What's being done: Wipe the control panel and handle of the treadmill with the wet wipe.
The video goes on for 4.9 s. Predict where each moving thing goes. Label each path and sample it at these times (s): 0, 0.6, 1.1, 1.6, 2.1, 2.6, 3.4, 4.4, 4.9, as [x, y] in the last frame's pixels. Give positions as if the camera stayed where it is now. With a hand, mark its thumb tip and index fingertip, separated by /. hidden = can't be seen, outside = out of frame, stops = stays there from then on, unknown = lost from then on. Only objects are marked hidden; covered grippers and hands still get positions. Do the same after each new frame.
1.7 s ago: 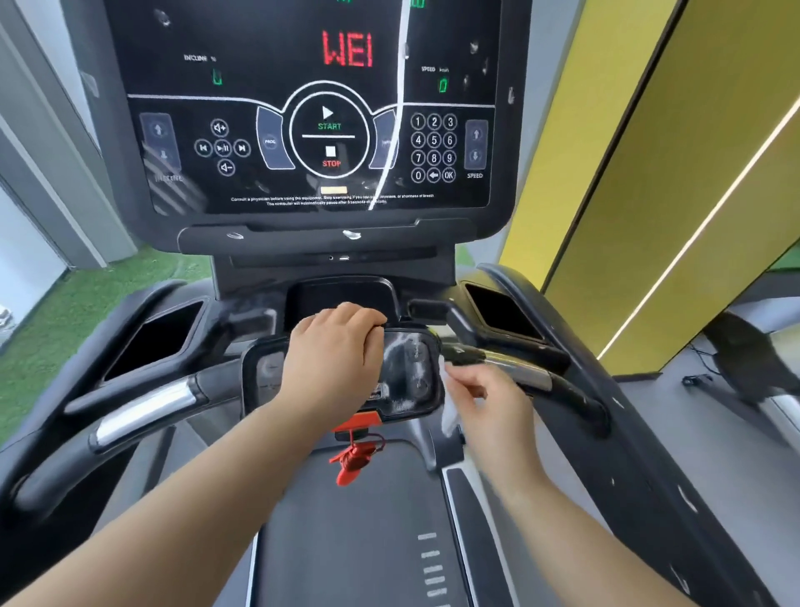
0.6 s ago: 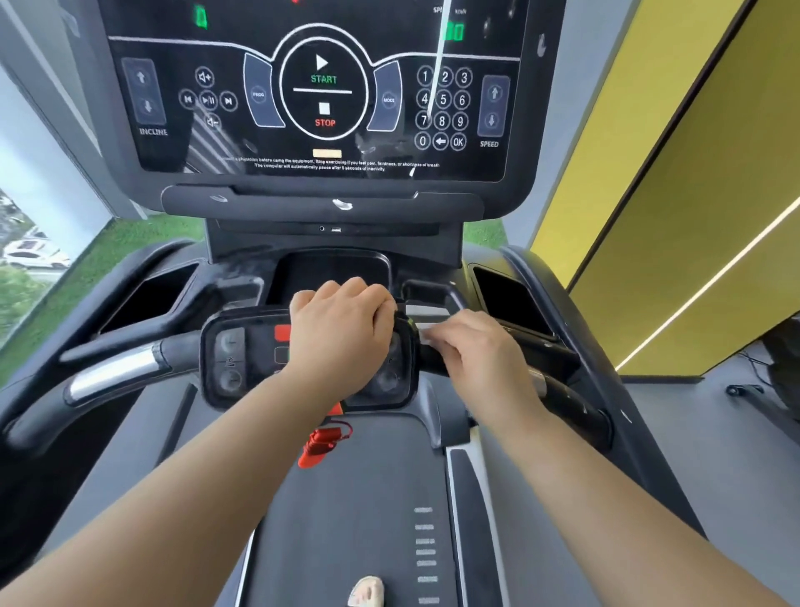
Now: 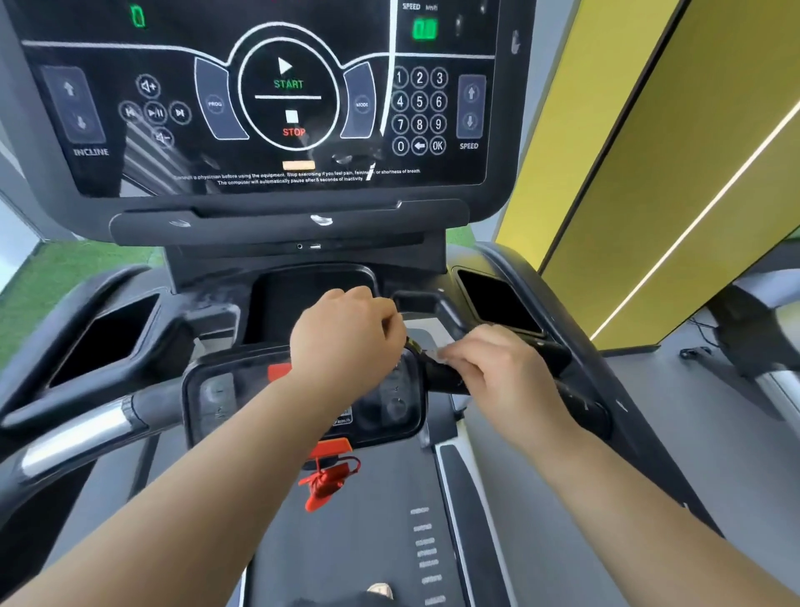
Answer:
white wet wipe: [435, 355] [445, 357] [431, 346] [427, 355] [451, 373] [462, 359] [476, 368] [503, 394] [528, 366]
left hand: [393, 301]/[385, 325] [386, 302]/[380, 327] [386, 304]/[382, 332] [384, 305]/[381, 327] [384, 307]/[381, 327] [385, 305]/[384, 325] [435, 328]/[422, 346] stops
right hand: [450, 354]/[440, 353] [458, 356]/[448, 358] [437, 341]/[428, 343] [435, 353]/[425, 355] [462, 379]/[452, 381] [474, 353]/[463, 352] [487, 360]/[473, 352] [499, 450]/[503, 380] [528, 399]/[522, 351]

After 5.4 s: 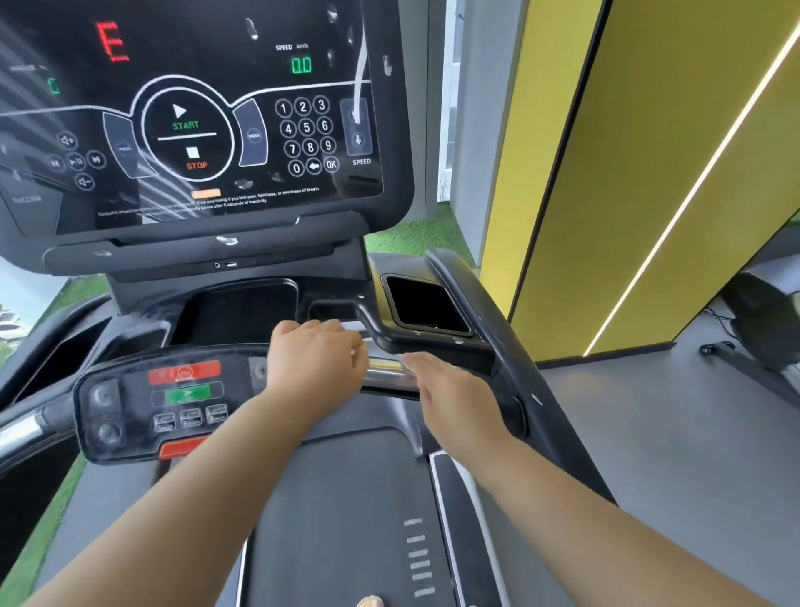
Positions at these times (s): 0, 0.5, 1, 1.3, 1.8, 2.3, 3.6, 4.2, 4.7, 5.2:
white wet wipe: [425, 367] [432, 373] [458, 379] [453, 379] [452, 390] [484, 393] [463, 375] [433, 364] [416, 364] [457, 373]
left hand: [356, 332]/[354, 351] [396, 349]/[398, 354] [394, 349]/[395, 356] [393, 348]/[391, 356] [395, 351]/[389, 360] [393, 348]/[388, 358] [393, 345]/[386, 358] [392, 349]/[378, 372] stops
right hand: [421, 384]/[398, 359] [441, 393]/[429, 370] [475, 400]/[463, 374] [469, 402]/[455, 372] [450, 440]/[459, 383] [468, 441]/[497, 380] [474, 377]/[458, 362] [445, 356]/[427, 355] [434, 360]/[419, 355] [458, 391]/[444, 367]

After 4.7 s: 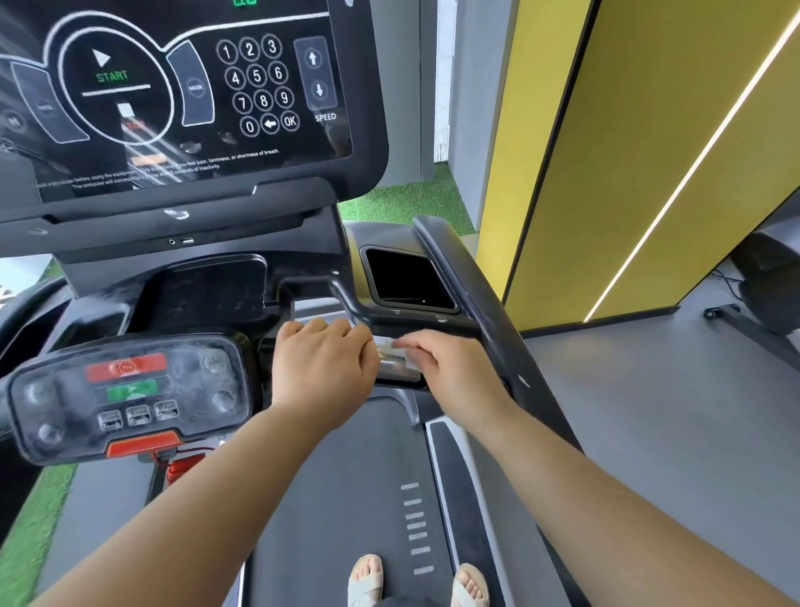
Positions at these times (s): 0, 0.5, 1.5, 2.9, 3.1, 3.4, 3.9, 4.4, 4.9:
white wet wipe: [391, 349] [436, 358] [390, 341] hidden [441, 319] [417, 319] [418, 317] [412, 316] [368, 305]
left hand: [360, 335]/[347, 360] [361, 335]/[349, 363] [318, 310]/[336, 321] [369, 326]/[374, 292] [365, 319]/[367, 293] [361, 310]/[358, 306] [359, 326]/[347, 322] [347, 331]/[341, 317] [265, 297]/[267, 300]
right hand: [410, 344]/[394, 338] [437, 376]/[422, 351] [409, 343]/[396, 327] unknown

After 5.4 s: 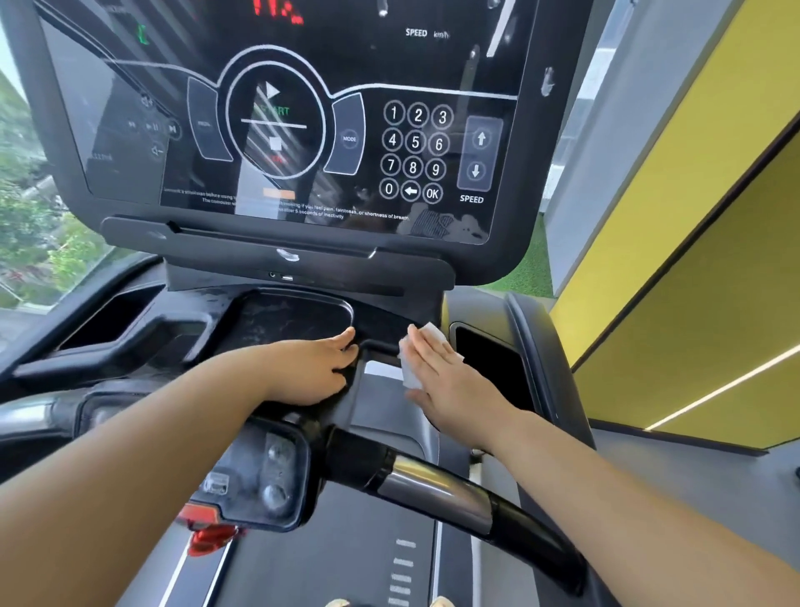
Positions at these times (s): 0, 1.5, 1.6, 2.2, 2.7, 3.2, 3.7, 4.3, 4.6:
white wet wipe: [422, 352] [406, 338] [400, 333] [367, 321] [355, 319] [399, 333] [345, 348] [337, 351] [328, 367]
left hand: [337, 371]/[352, 342] [314, 359]/[322, 352] [311, 360]/[318, 356] [317, 362]/[328, 352] [318, 358]/[327, 354] [320, 353]/[329, 351] [262, 336]/[256, 363] [256, 331]/[247, 360] [256, 332]/[247, 360]
right hand: [407, 391]/[403, 334] [400, 390]/[397, 323] [392, 386]/[392, 319] [354, 362]/[359, 306] [348, 353]/[348, 305] [390, 357]/[389, 317] [355, 360]/[323, 339] [345, 361]/[323, 355] [335, 382]/[313, 378]

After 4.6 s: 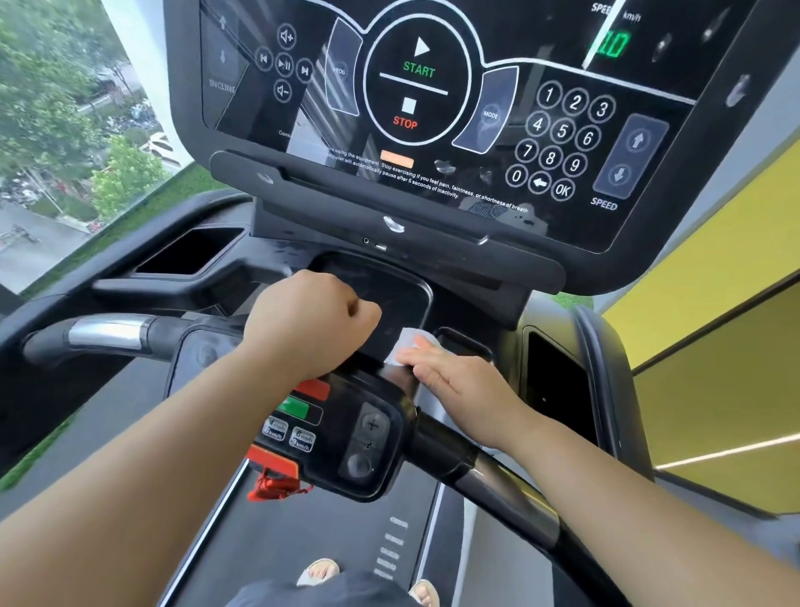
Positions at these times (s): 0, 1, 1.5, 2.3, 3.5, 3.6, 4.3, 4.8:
white wet wipe: [409, 347] [390, 369] [524, 364] [479, 331] [387, 294] [377, 321] [314, 282] [316, 310]
left hand: [354, 297]/[334, 322] [356, 290]/[348, 318] [426, 333]/[414, 357] [436, 356]/[429, 370] [269, 298]/[289, 314] [269, 297]/[288, 316] [269, 293]/[285, 313] [261, 300]/[285, 315]
right hand: [415, 363]/[390, 354] [398, 366]/[369, 350] [531, 363]/[521, 339] [488, 327]/[492, 329] [385, 291]/[394, 297] [380, 322]/[384, 326] [310, 282]/[337, 290] [316, 310]/[328, 314]

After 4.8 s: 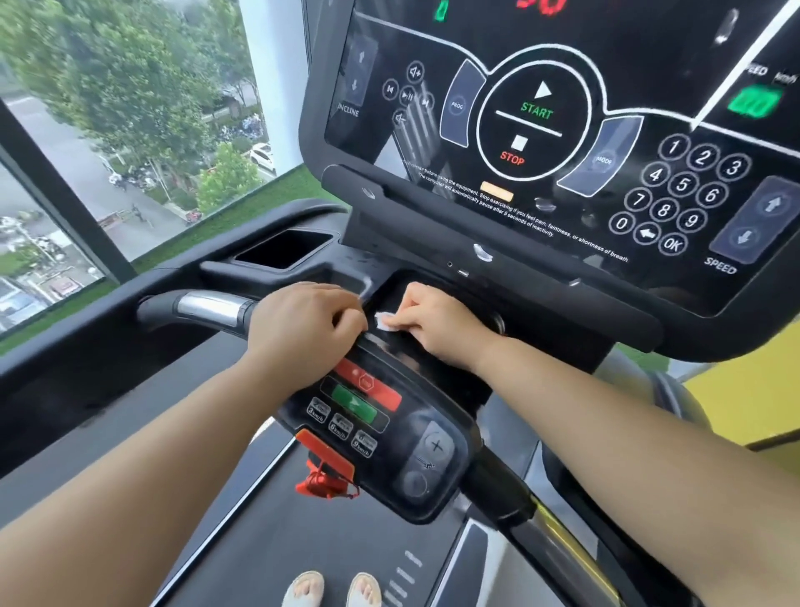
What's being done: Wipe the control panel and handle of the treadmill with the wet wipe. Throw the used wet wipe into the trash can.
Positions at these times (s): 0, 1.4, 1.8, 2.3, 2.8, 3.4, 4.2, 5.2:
white wet wipe: [388, 322] outside outside hidden hidden hidden hidden outside
left hand: [350, 303]/[365, 321] outside outside unknown
right hand: [389, 322]/[398, 328] outside outside unknown

